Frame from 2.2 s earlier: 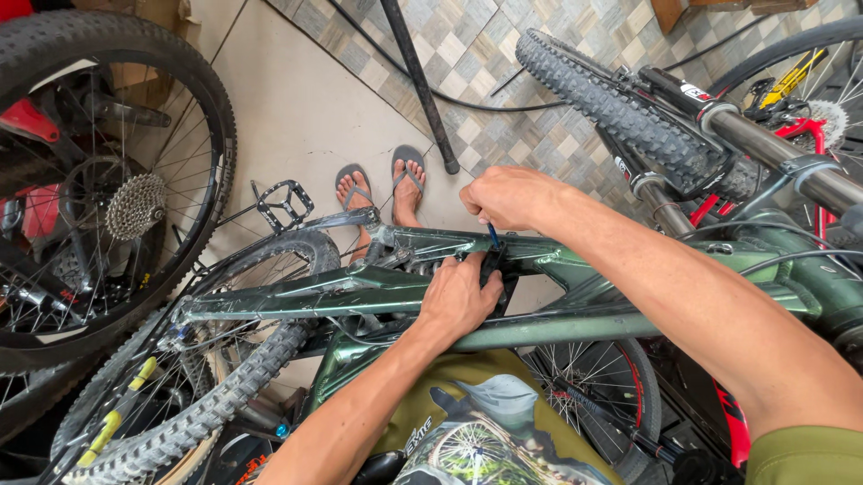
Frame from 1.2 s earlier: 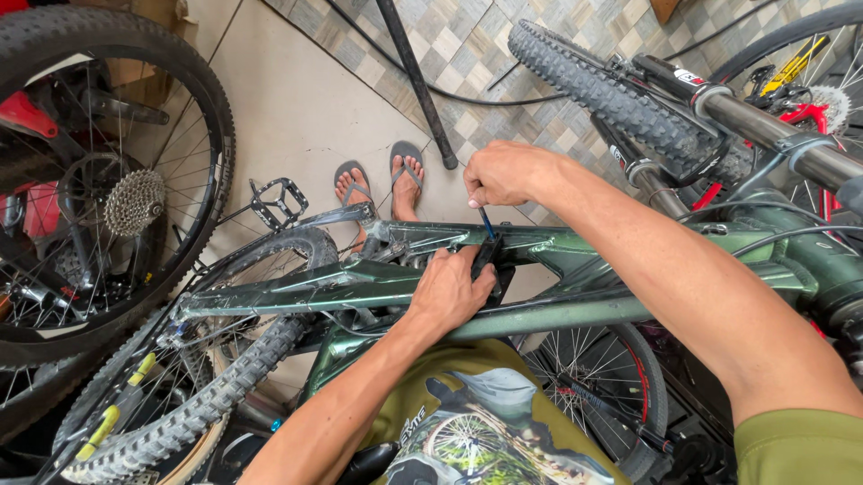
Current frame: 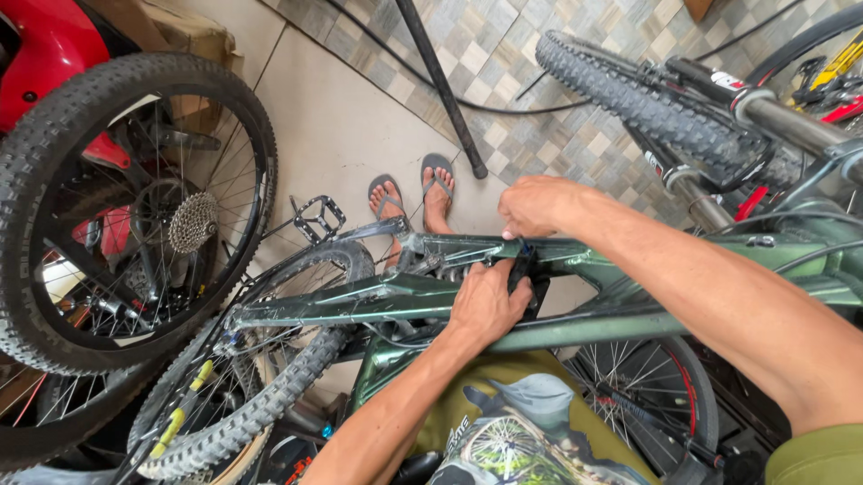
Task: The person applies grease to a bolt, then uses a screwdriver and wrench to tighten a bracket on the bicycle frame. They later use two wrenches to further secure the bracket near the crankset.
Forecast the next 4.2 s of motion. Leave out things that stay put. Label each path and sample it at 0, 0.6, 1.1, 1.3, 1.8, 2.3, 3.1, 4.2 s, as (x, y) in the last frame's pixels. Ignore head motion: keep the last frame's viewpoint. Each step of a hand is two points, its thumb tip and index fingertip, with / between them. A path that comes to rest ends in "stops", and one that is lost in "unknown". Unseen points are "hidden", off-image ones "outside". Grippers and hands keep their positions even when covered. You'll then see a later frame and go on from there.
left hand: (524, 282)/(511, 257) (522, 279)/(509, 260) (521, 293)/(507, 269) (519, 285)/(502, 264) (521, 292)/(503, 267) (524, 290)/(505, 265) (708, 403)/(707, 369) outside
right hand: (508, 239)/(516, 225) (505, 240)/(513, 225) (424, 127)/(434, 106) (437, 231)/(449, 207) (432, 202)/(434, 180) (444, 155)/(443, 148) outside outside

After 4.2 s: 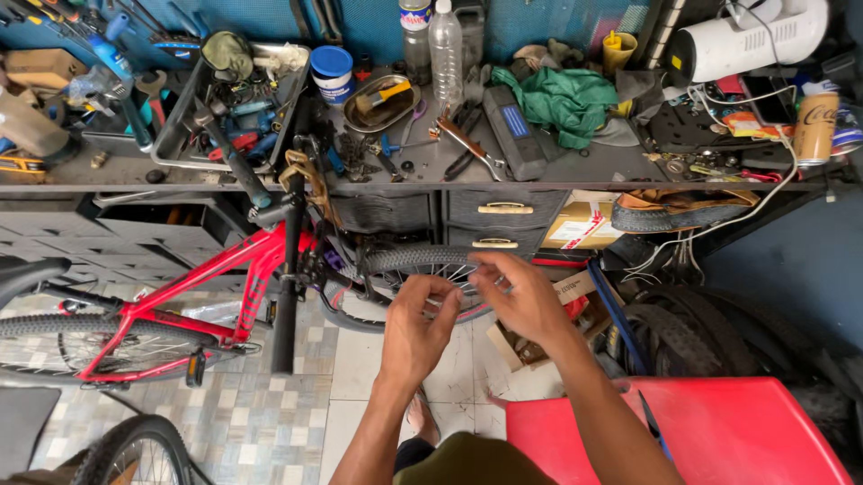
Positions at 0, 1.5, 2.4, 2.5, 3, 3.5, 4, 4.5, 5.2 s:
adjustable wrench with brown handle: (472, 147) (468, 55) outside outside outside outside outside outside outside
left hand: (458, 296)/(450, 289) (453, 103)/(445, 108) outside outside outside outside outside outside outside
right hand: (475, 281)/(474, 256) (482, 88)/(475, 60) outside outside outside outside outside outside outside

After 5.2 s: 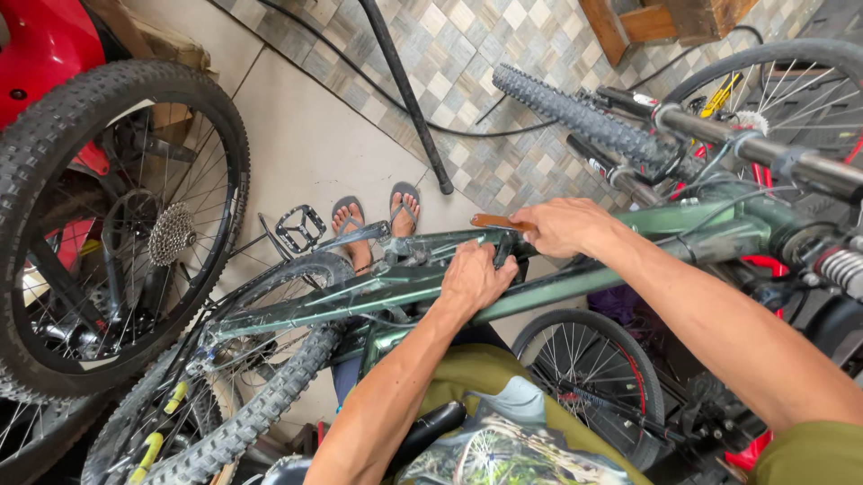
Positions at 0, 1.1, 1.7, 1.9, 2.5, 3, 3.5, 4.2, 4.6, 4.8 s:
adjustable wrench with brown handle: (512, 225) (506, 212) (568, 120) (558, 259) (564, 314) (532, 305) (528, 302) (587, 334) (699, 213) (507, 113)
left hand: (515, 263)/(492, 262) (522, 276)/(495, 259) (517, 261)/(504, 237) (512, 257)/(499, 237) (488, 256)/(483, 253) (475, 254)/(473, 257) (473, 255)/(475, 247) (482, 245)/(475, 237) (520, 294)/(510, 271) (532, 326)/(531, 308)
right hand: (526, 235)/(510, 217) (526, 229)/(510, 207) (548, 164)/(556, 142) (528, 287)/(520, 292) (544, 309)/(536, 300) (518, 299)/(514, 285) (508, 301)/(506, 287) (571, 332)/(560, 321) (635, 236)/(645, 203) (524, 157)/(531, 103)

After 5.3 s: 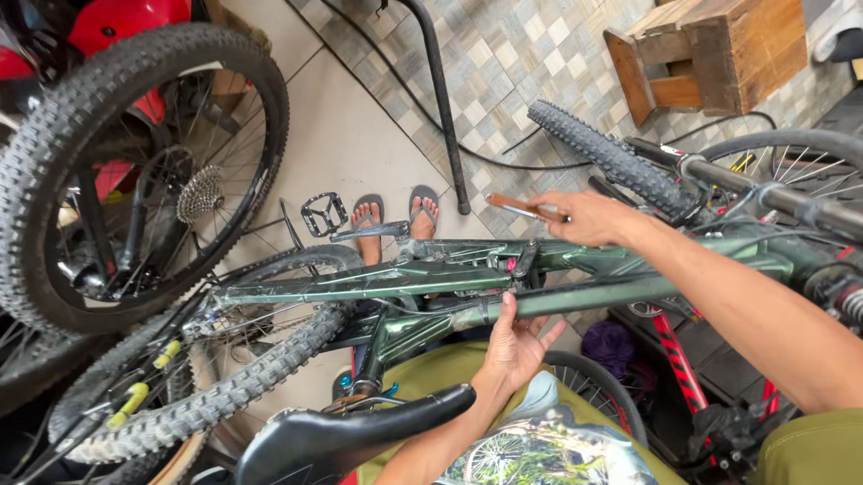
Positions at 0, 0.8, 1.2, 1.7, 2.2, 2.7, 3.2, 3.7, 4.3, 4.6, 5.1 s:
adjustable wrench with brown handle: (534, 212) (541, 232) (528, 224) (526, 229) (655, 220) outside outside outside outside outside outside
left hand: (507, 297)/(532, 293) (516, 300)/(531, 301) (509, 297)/(525, 296) (502, 288)/(524, 288) (532, 312)/(541, 316) outside outside outside outside outside outside
right hand: (550, 232)/(529, 203) (554, 238)/(541, 216) (546, 229)/(536, 217) (541, 230)/(535, 220) (652, 266)/(652, 216) outside outside outside outside outside outside

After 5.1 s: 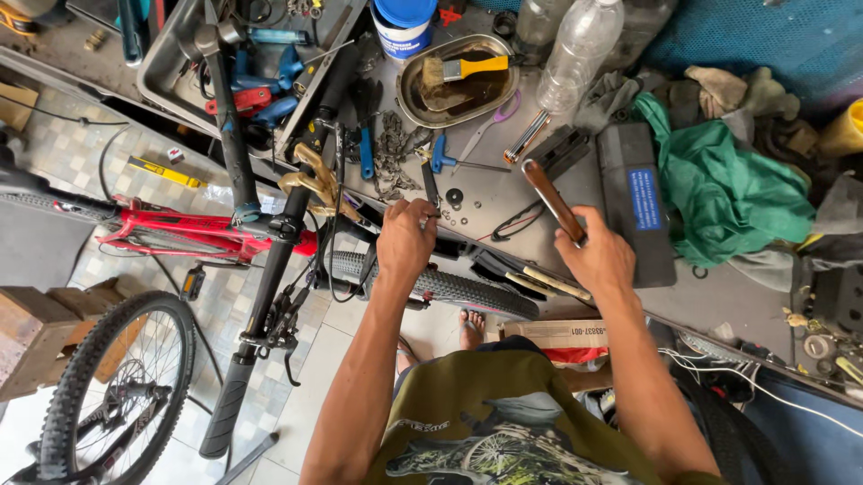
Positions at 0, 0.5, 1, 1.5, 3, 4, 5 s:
adjustable wrench with brown handle: (558, 206) (576, 218) (598, 241) (598, 241) (598, 241) (598, 241) hidden
small black cap bolt: (425, 220) hidden hidden hidden (420, 238) (435, 240) outside
left hand: (433, 221)/(431, 213) (448, 201)/(446, 182) (447, 186)/(445, 180) (447, 189)/(443, 177) (410, 238)/(423, 235) (432, 244)/(434, 243) outside
right hand: (559, 235)/(575, 212) (584, 238)/(598, 214) (501, 200)/(497, 190) (479, 206)/(483, 197) (463, 218)/(451, 208) (477, 230)/(471, 219) outside

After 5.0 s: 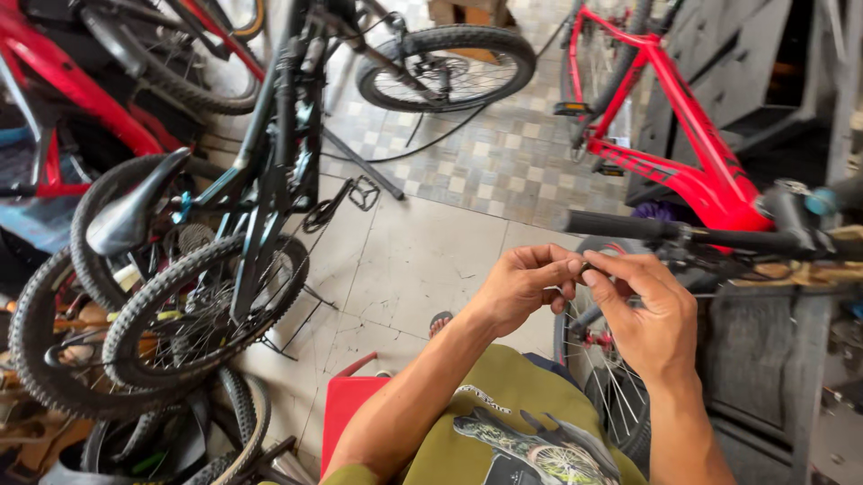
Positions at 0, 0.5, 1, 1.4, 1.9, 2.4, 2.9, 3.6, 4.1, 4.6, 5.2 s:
small black cap bolt: (581, 267) (386, 251) (336, 216) (343, 214) (298, 190) (260, 131) hidden hidden (298, 139) (328, 148) (323, 143)
left hand: (574, 259)/(579, 269) (377, 249)/(390, 255) (332, 217)/(343, 219) (342, 217)/(352, 221) (299, 195)/(312, 203) (258, 133)/(262, 140) (271, 135)/(275, 135) (273, 141)/(275, 134) (258, 135)/(260, 128) (279, 132)/(271, 102) (285, 135)/(289, 118)
right hand: (590, 277)/(595, 252) (382, 264)/(384, 240) (333, 225)/(327, 205) (342, 215)/(336, 203) (291, 186)/(290, 180) (260, 134)/(256, 120) (279, 135)/(277, 121) (284, 134)/(282, 124) (297, 142)/(299, 136) (330, 151)/(332, 148) (323, 144)/(330, 143)

